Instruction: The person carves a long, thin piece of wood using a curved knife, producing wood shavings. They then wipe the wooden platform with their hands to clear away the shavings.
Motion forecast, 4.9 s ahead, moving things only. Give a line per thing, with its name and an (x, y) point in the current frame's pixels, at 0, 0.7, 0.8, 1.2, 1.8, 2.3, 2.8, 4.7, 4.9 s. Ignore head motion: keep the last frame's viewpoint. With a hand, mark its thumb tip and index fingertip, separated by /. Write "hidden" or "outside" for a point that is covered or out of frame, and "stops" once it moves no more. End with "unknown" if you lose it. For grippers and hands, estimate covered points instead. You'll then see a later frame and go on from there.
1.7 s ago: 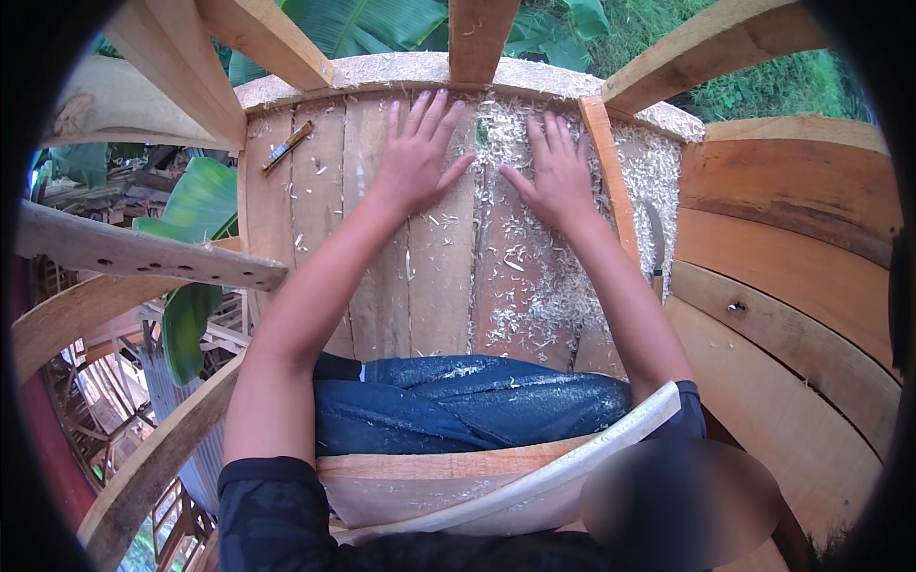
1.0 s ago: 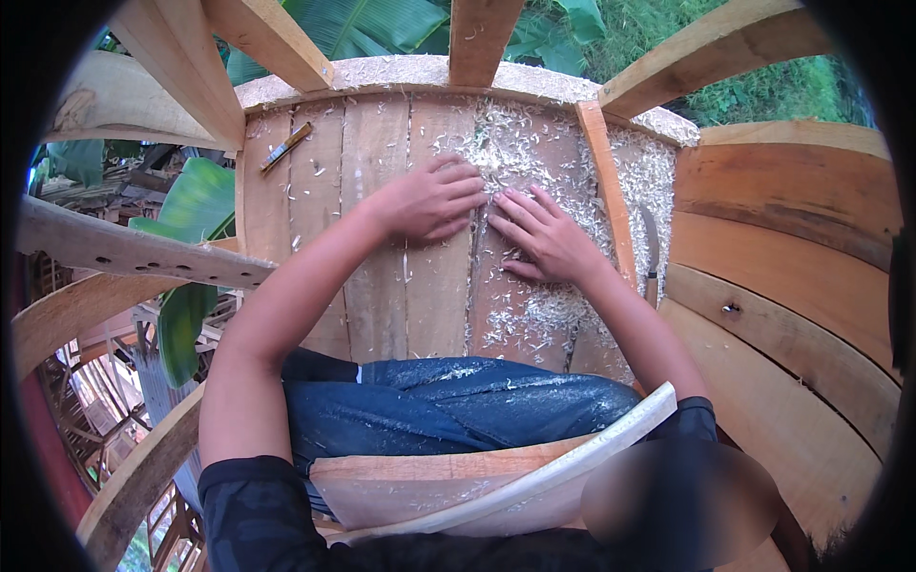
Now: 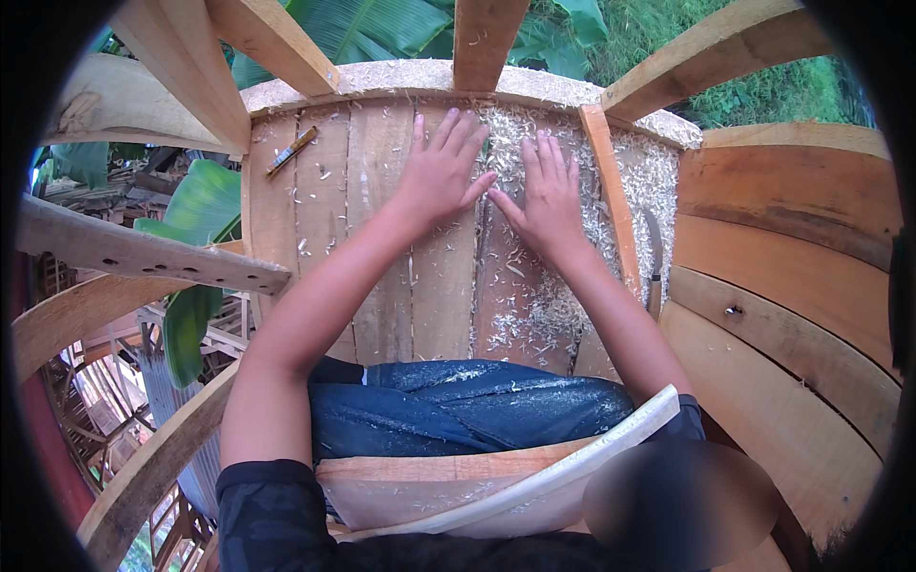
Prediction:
pile of pale wood shavings: (508, 146) (502, 143) (501, 144) (504, 139) (515, 143) (495, 134) (504, 133) (495, 122) (505, 131)
left hand: (490, 173)/(483, 125) (464, 161)/(464, 136) (461, 166)/(458, 145) (483, 180)/(482, 163) (488, 164)/(484, 122) (468, 149)/(468, 113) (474, 152)/(491, 119) (480, 154)/(490, 115) (470, 168)/(493, 128)
right hand: (491, 190)/(529, 138) (469, 229)/(484, 174) (472, 231)/(485, 180) (507, 185)/(519, 150) (496, 231)/(506, 184) (478, 198)/(501, 147) (483, 202)/(497, 156) (487, 173)/(505, 124) (488, 191)/(490, 156)

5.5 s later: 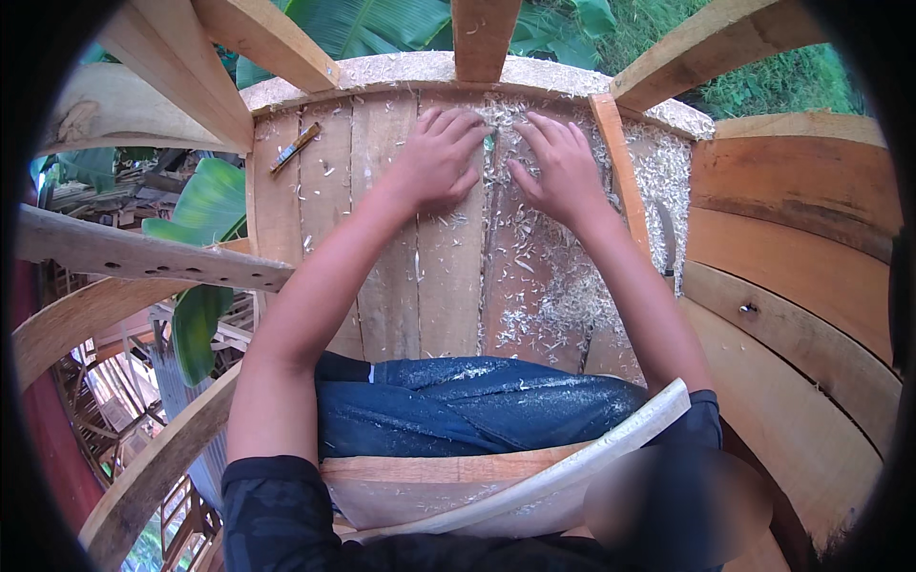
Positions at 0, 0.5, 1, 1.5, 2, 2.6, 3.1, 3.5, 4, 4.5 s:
pile of pale wood shavings: (504, 136) (512, 152) (509, 121) (496, 118) (518, 144) (550, 276) (559, 174) (532, 193) (549, 169) (553, 153)
left hand: (472, 161)/(488, 128) (481, 186)/(495, 160) (482, 155)/(485, 127) (473, 137)/(482, 99) (481, 174)/(507, 150) (500, 309)/(504, 293) (505, 190)/(527, 158) (519, 346)/(555, 335) (517, 239)/(535, 229) (528, 216)/(552, 184)
right hand: (512, 165)/(519, 125) (511, 261)/(520, 236) (504, 173)/(518, 132) (471, 188)/(490, 132) (516, 198)/(531, 156) (532, 199)/(539, 184) (548, 312)/(543, 256) (537, 187)/(546, 135) (535, 286)/(531, 237) (550, 241)/(572, 186)

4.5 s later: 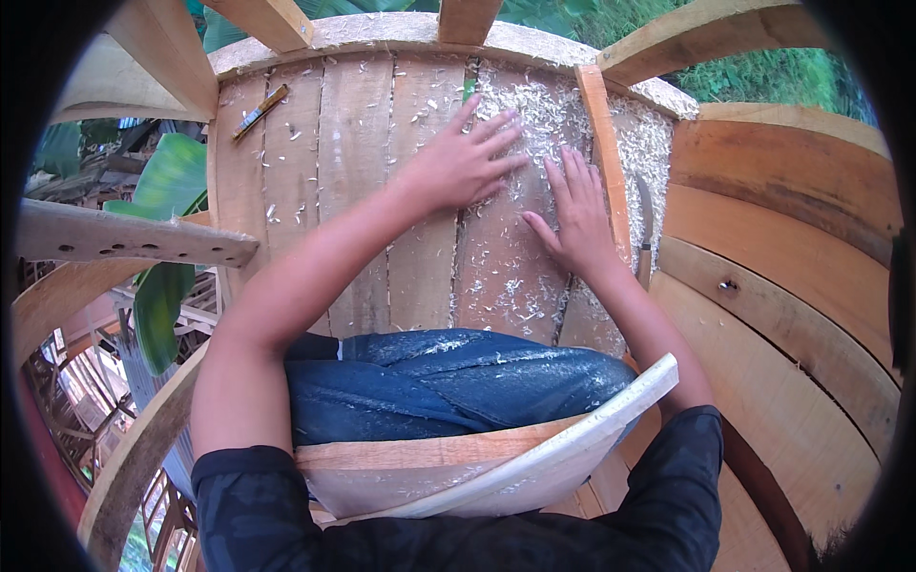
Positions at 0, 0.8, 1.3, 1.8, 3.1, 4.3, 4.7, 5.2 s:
pile of pale wood shavings: (532, 122) (514, 119) (490, 97) (497, 107) (486, 94) (498, 87) (490, 81) (473, 87)
left hand: (503, 184)/(530, 153) (484, 159)/(508, 118) (468, 111)/(468, 73) (473, 114)/(451, 64) (465, 122)/(474, 78) (460, 136)/(493, 97) (452, 136)/(477, 103) (445, 127)/(466, 82)
right hand: (526, 211)/(551, 156) (508, 158)/(536, 109) (497, 140)/(510, 101) (502, 131)/(542, 90) (476, 133)/(488, 90) (467, 161)/(493, 102) (460, 150)/(495, 93) (459, 133)/(479, 82)

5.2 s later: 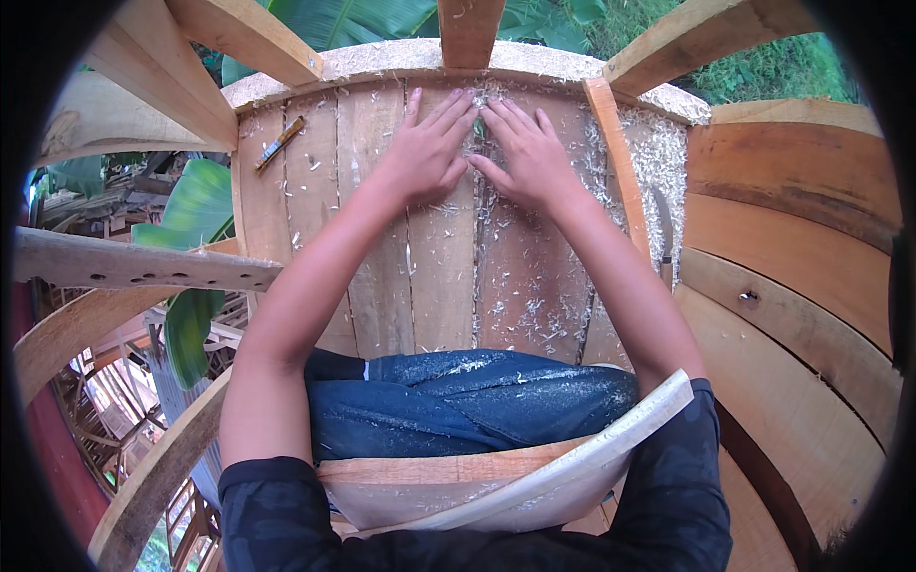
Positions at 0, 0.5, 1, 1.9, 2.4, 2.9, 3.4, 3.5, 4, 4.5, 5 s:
pile of pale wood shavings: (482, 109) (493, 133) (516, 183) (531, 168) (513, 146) (506, 160) (499, 156) (502, 155) (510, 154) (528, 153) (528, 163)
left hand: (459, 151)/(475, 105) (455, 146)/(479, 101) (460, 170)/(456, 117) (502, 177)/(512, 126) (472, 162)/(477, 118) (479, 176)/(457, 117) (460, 221)/(489, 181) (469, 230)/(499, 189) (448, 138)/(411, 89) (407, 108)/(366, 82) (488, 197)/(509, 156)
right hand: (473, 156)/(488, 104) (483, 142)/(506, 94) (530, 221)/(556, 167) (527, 258)/(550, 199) (506, 234)/(505, 183) (504, 168)/(540, 114) (493, 142)/(527, 93) (504, 136)/(541, 95) (489, 205)/(525, 151) (453, 191)/(464, 134) (510, 259)/(511, 197)

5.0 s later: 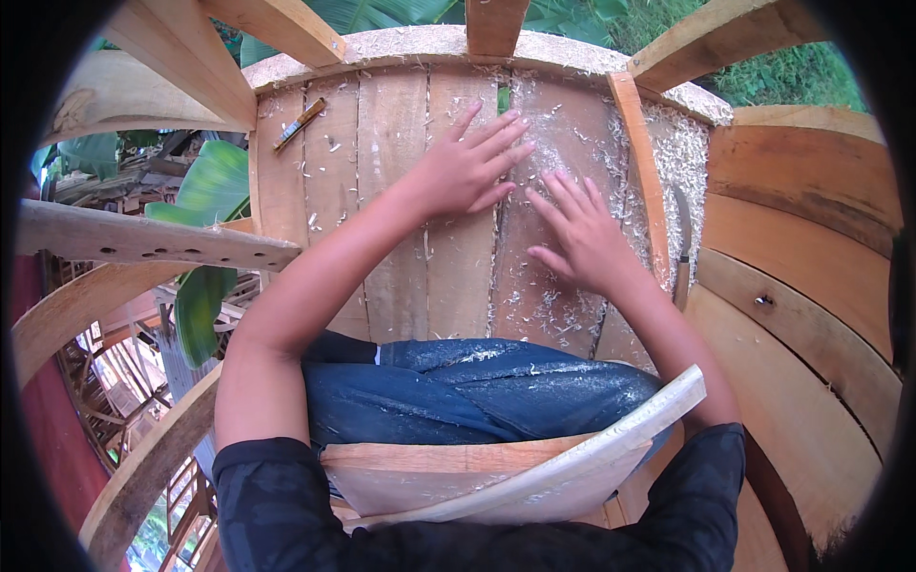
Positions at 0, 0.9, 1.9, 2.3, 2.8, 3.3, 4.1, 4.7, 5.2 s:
long thin orange wooden strip: (647, 170) (647, 170) (647, 170) (647, 170) (647, 170) (641, 159) (604, 184) (656, 181) (748, 278)
pile of pale wood shavings: (551, 154) (575, 168) (576, 183) (569, 182) (560, 158) (667, 235) stops
left hand: (510, 186)/(533, 146) (471, 207)/(452, 136) (530, 224)/(554, 175) (532, 294)/(571, 260) (512, 213)/(533, 166) (494, 215)/(508, 172) (486, 206)/(482, 182) (482, 200)/(484, 175) (479, 196)/(481, 172)
right hand: (529, 250)/(533, 188) (550, 247)/(566, 179) (570, 276)/(597, 216) (567, 238)/(605, 180) (543, 170)/(586, 124) (631, 185)/(655, 148) (595, 205)/(620, 191) (647, 186)/(658, 188) (770, 215)/(773, 196)

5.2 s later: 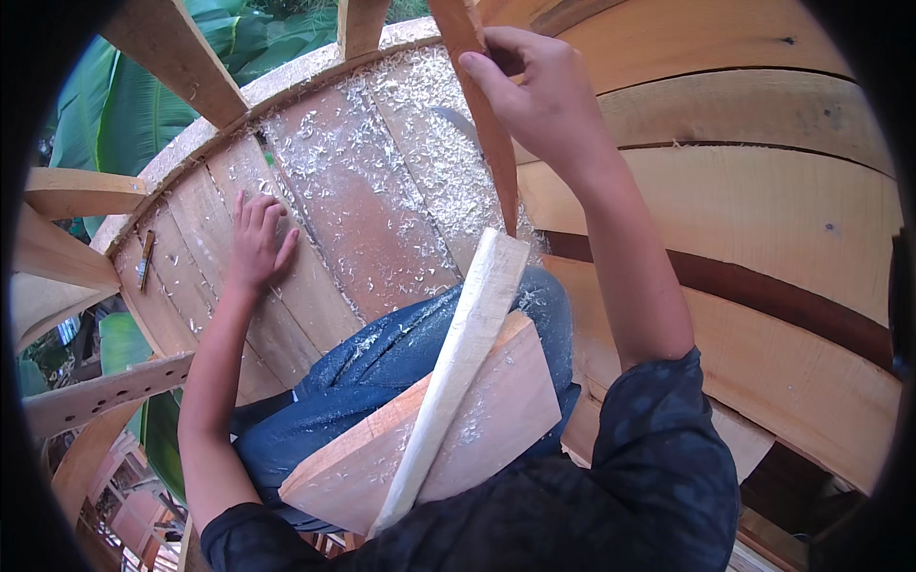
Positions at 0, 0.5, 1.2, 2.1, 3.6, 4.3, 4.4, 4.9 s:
long thin orange wooden strip: (491, 122) (724, 256) (713, 276) (720, 284) hidden hidden hidden hidden
curved knife with wooden handle: (472, 132) (472, 132) (472, 132) (472, 132) (472, 132) (478, 145) (479, 144) (538, 209)
right hand: (469, 62)/(474, 46) (700, 263)/(709, 248) (719, 281)/(745, 269) (685, 307)/(683, 334) (486, 191)/(503, 178) (493, 192)/(508, 185) (492, 192)/(508, 186) (539, 261)/(552, 254)

